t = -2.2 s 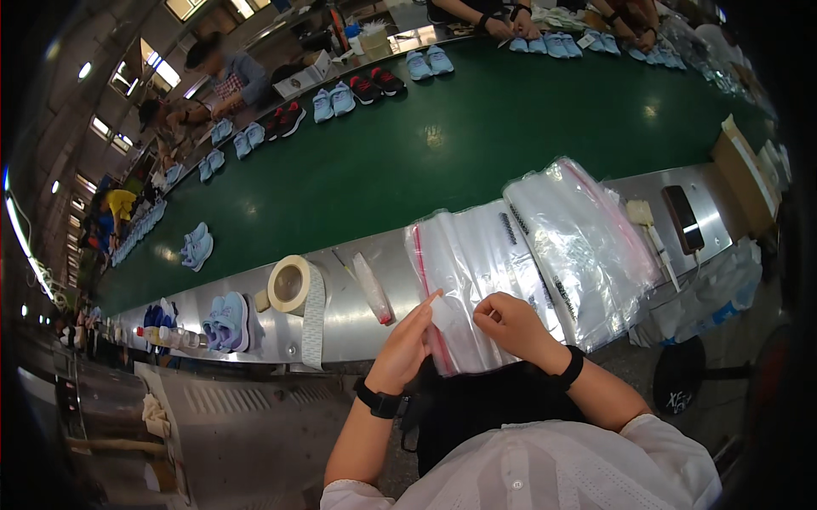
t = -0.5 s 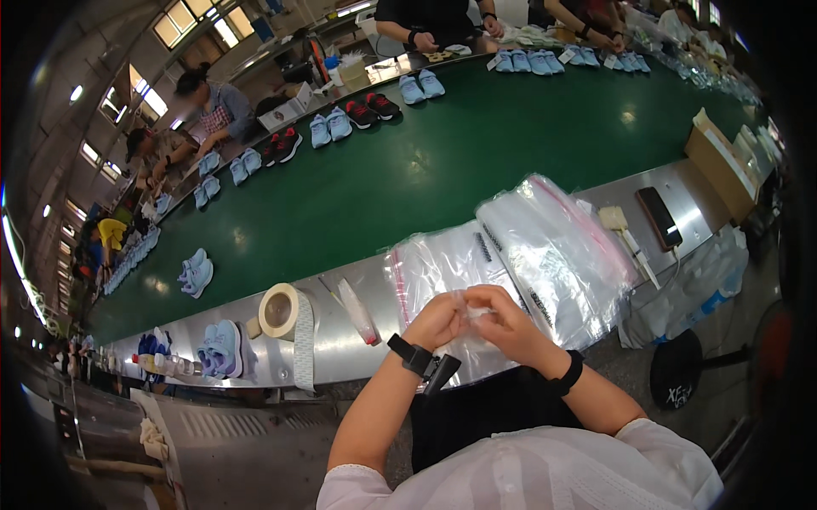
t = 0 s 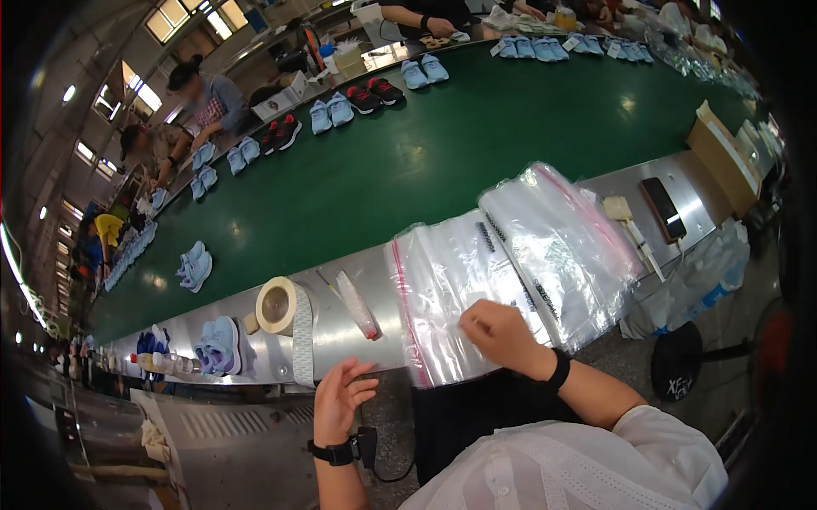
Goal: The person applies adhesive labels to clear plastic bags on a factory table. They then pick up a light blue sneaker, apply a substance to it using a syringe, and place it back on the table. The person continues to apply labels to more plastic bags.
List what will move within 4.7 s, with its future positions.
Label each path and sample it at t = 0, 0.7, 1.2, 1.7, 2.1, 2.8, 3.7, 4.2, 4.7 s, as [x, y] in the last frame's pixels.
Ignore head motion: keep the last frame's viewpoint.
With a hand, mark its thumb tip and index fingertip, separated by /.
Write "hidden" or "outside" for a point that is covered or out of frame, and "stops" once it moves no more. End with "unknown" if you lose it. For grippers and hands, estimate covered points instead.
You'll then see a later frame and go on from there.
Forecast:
clear zip bag with red strip: [462, 297] [565, 254] stops
small white label: hidden hidden hidden [392, 389] [389, 381] [420, 342] [411, 321] [477, 302] hidden
left hand: [336, 369]/[353, 360] [358, 396]/[360, 392] [378, 386]/[373, 375] [386, 389]/[388, 386] [377, 385]/[388, 382] [408, 335]/[412, 318] [397, 312]/[411, 302] [472, 286]/[481, 286] [411, 328]/[437, 332]
right hand: [474, 321]/[474, 323] [625, 268]/[618, 271] [415, 396]/[414, 394] [399, 389]/[408, 388] [426, 383]/[436, 381] [454, 338]/[459, 338] [468, 310]/[469, 315] [497, 287]/[492, 289] [467, 356]/[456, 339]

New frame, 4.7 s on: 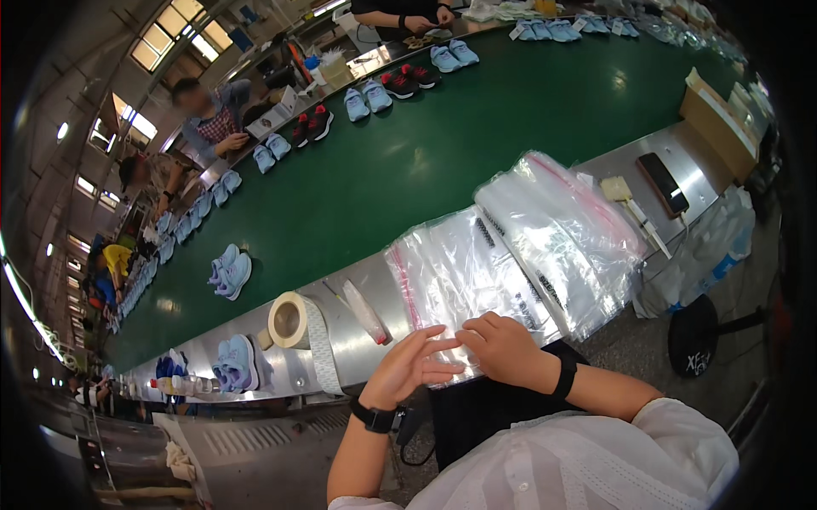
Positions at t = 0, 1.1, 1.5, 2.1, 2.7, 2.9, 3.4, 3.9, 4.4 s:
roll of white labels: [295, 323] [291, 323] [288, 328] [285, 330] [265, 338] stops
light blue sneaker with toe sticker: [236, 277] [236, 277] [236, 277] [236, 277] [236, 277] [236, 277] [246, 268] [244, 267] [264, 304]
light blue sneaker: [225, 265] [225, 265] [225, 265] [225, 265] [225, 265] [225, 265] [232, 260] [233, 267] [246, 292]
clear zip bag with red strip: [466, 291] [550, 251] [549, 245] [519, 260] stops
left hand: [416, 332]/[444, 332] [349, 402]/[353, 408] [351, 402]/[354, 407] [361, 407]/[364, 404] [233, 323]/[235, 326] [240, 298]/[236, 297] [258, 294]/[243, 281] [262, 292]/[249, 284] [315, 339]/[289, 336]
right hand: [475, 353]/[463, 337] [503, 234]/[505, 232] [492, 244]/[482, 190] [410, 404]/[388, 377] [589, 281]/[576, 235] [604, 273]/[596, 233] [611, 282]/[609, 241] [599, 282]/[596, 244] [445, 385]/[435, 336]

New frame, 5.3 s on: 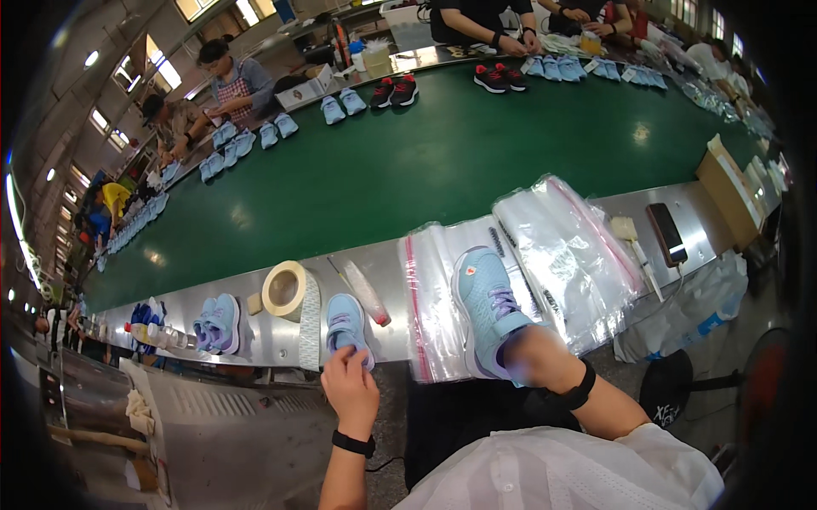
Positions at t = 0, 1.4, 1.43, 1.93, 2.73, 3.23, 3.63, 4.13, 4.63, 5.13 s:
light blue sneaker with toe sticker: [492, 312] [446, 349] [448, 348] [435, 364] [423, 365] [424, 357] [414, 352] [382, 372] [222, 320] [233, 317]
light blue sneaker: [346, 328] [343, 336] [343, 336] [343, 336] [343, 336] [343, 336] [344, 348] [355, 381] [213, 326] [219, 321]
left hand: [364, 371]/[361, 354] [447, 374]/[424, 331] [453, 374]/[431, 335] [439, 377]/[409, 343] [417, 370]/[401, 345] [439, 381]/[390, 348] [377, 383]/[348, 355] [401, 413]/[402, 400] [245, 345]/[232, 334] [235, 347]/[232, 339]
right hand: [507, 359]/[485, 324] [458, 357]/[473, 366] [446, 360]/[462, 369] [450, 355]/[456, 360] [453, 374]/[463, 376] [463, 370]/[464, 355] [450, 356]/[455, 351] [424, 371]/[429, 368] [445, 378]/[444, 379] [455, 382]/[453, 381]

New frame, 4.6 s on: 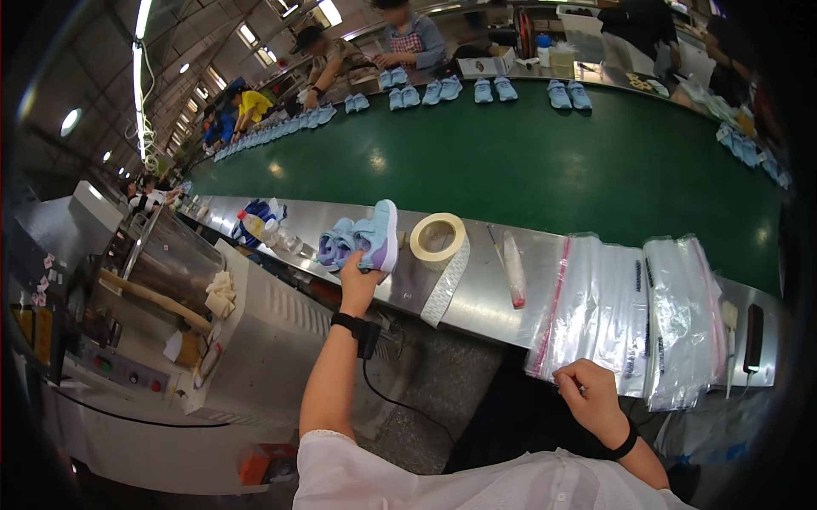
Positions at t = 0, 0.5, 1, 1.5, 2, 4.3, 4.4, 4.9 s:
roll of white labels: [439, 242] [439, 242] [439, 242] [447, 246] [454, 251] [444, 250] stops
light blue sneaker with toe sticker: [378, 238] [381, 242] [370, 256] stops
left hand: [380, 271]/[371, 257] [361, 270]/[363, 261] [389, 311]/[382, 292] [466, 354]/[470, 355] [495, 365]/[497, 354] [578, 311]/[584, 315] [582, 306]/[592, 309] [591, 316]/[599, 317]
right hand: [566, 377]/[564, 377] [568, 384]/[567, 383] [570, 390]/[568, 391] [529, 397]/[530, 391] [519, 383]/[528, 382] [584, 330]/[589, 327] [584, 329]/[588, 326] [592, 329]/[594, 323]

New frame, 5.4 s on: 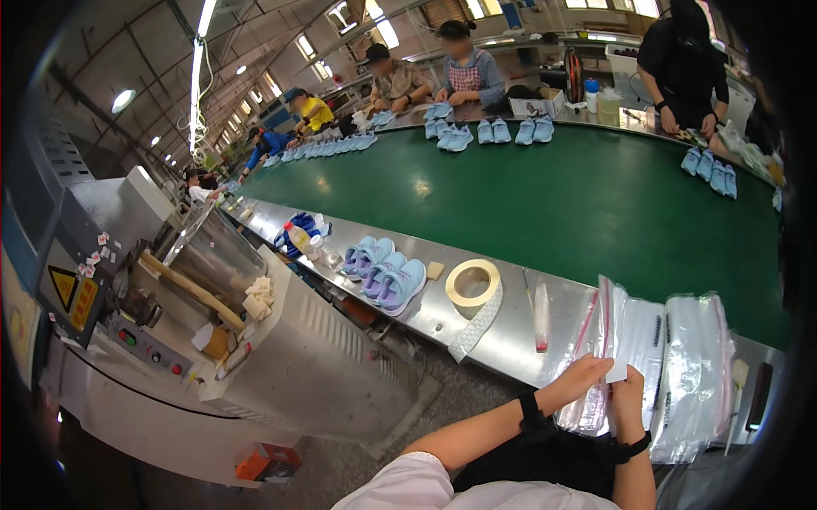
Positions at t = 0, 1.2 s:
small white label: [615, 371] [567, 348]
left hand: [610, 364]/[613, 372] [555, 343]/[580, 362]
right hand: [612, 368]/[607, 374] [593, 367]/[594, 375]

